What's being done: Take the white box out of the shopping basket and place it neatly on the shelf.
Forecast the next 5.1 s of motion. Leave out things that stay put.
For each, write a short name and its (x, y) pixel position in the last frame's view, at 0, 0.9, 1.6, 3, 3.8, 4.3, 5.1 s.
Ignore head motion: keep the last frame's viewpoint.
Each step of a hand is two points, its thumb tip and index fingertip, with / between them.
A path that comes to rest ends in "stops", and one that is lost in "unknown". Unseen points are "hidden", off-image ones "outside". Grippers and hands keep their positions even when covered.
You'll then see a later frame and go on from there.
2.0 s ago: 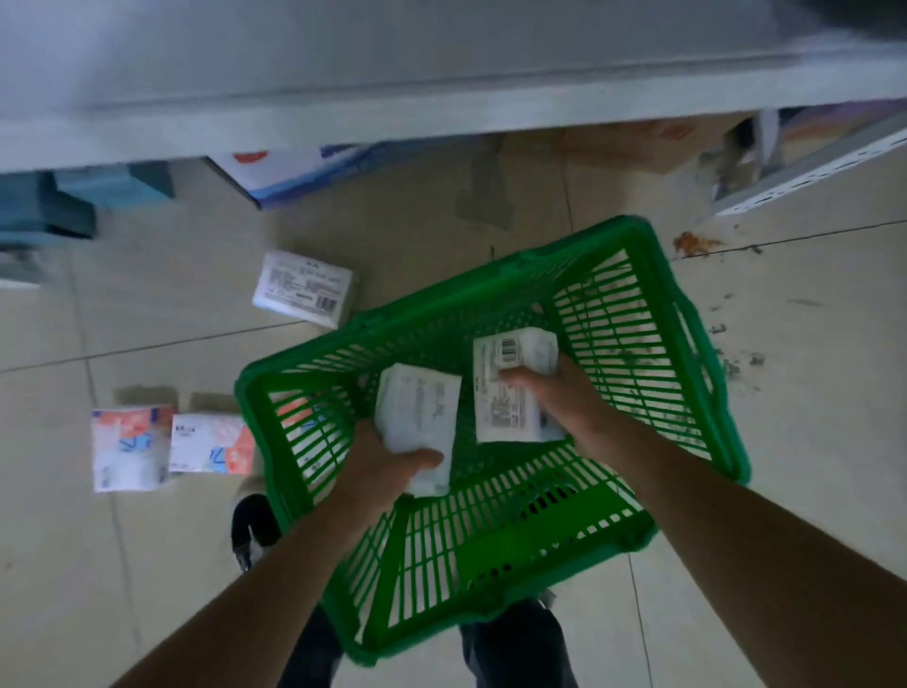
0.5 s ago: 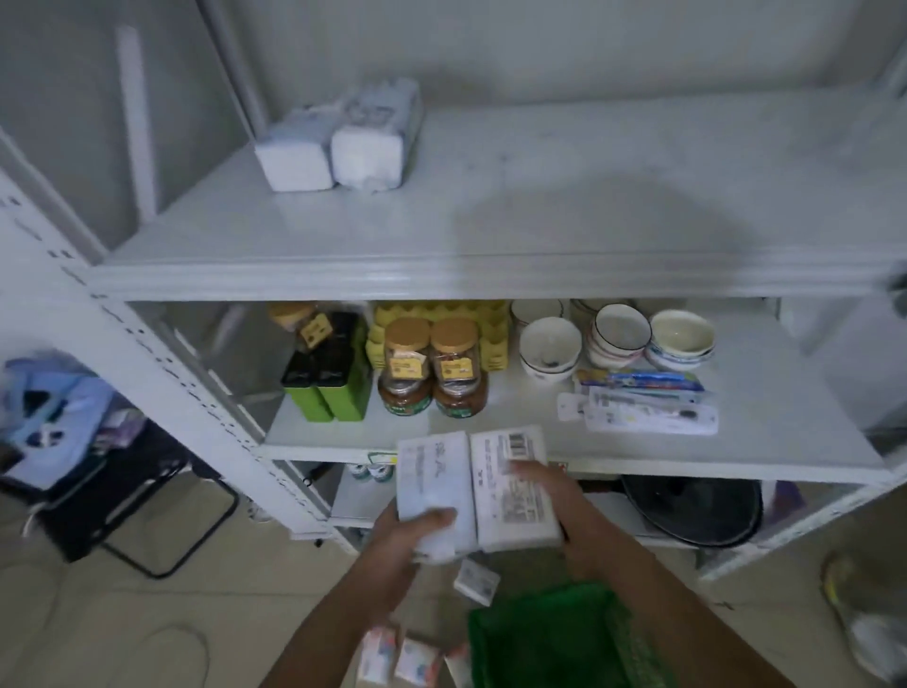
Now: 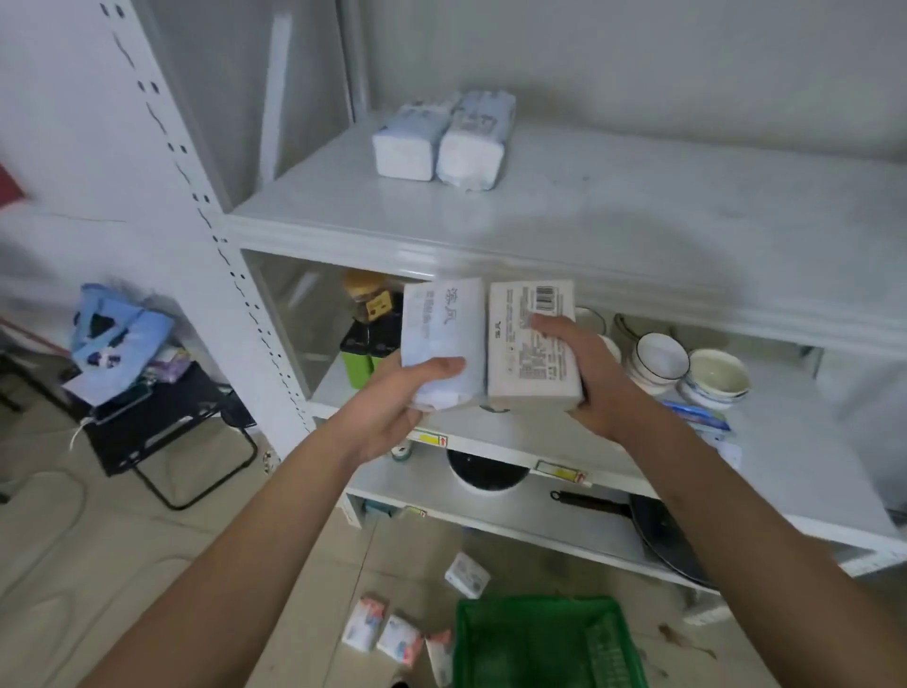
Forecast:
pale blue tissue pack: (444, 340) (385, 181) stops
white tissue pack with barcode: (533, 342) (458, 194) (450, 177) stops
orange and white tissue pack: (401, 640) (401, 640) (401, 640) (401, 640) (401, 640) (401, 640) (400, 663)
left hand: (462, 369)/(460, 343) (395, 173)/(383, 156) (385, 208)/(364, 144) (346, 354)/(344, 356) (335, 607)/(330, 591) (356, 635)/(349, 622) (376, 645)/(357, 638)
right hand: (528, 328)/(517, 325) (492, 151)/(504, 170) (423, 215)/(466, 149) (431, 348)/(426, 329) (383, 624)/(388, 618) (392, 640)/(398, 618) (385, 663)/(412, 636)

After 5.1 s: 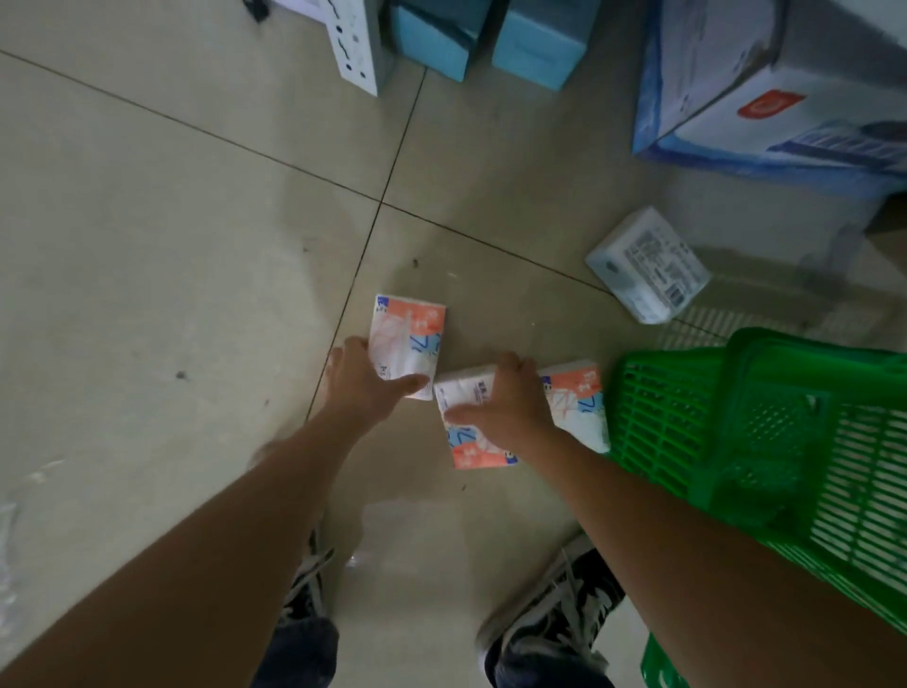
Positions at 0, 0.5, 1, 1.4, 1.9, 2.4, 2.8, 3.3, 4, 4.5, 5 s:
orange and white tissue pack: (407, 343) (411, 392) (516, 288) hidden hidden hidden hidden hidden hidden hidden hidden
orange and white tissue pack: (475, 418) (496, 417) (682, 351) hidden hidden hidden hidden hidden hidden hidden hidden
left hand: (423, 383)/(376, 354) (438, 427)/(425, 401) (544, 406)/(517, 307) unknown
right hand: (445, 418)/(497, 367) (468, 402)/(512, 371) (654, 314)/(634, 294) unknown

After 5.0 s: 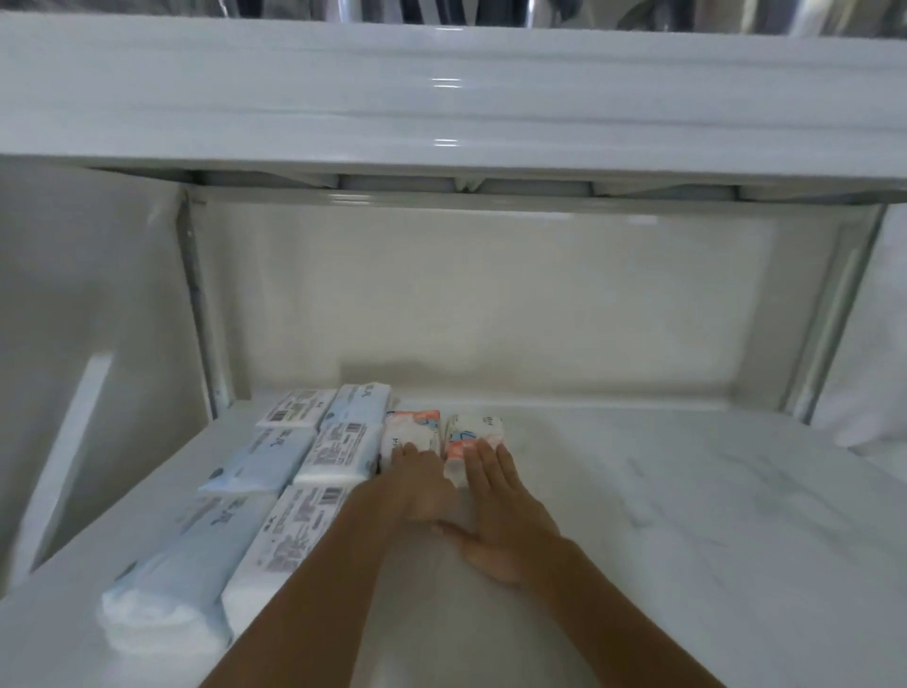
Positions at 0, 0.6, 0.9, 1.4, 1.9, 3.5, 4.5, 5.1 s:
left hand: (434, 478)/(424, 448) (434, 464)/(419, 425) (444, 470)/(426, 426) (463, 514)/(451, 524) outside outside outside outside
right hand: (431, 519)/(467, 439) (443, 499)/(469, 427) (459, 509)/(467, 422) (509, 541)/(509, 559) outside outside outside outside

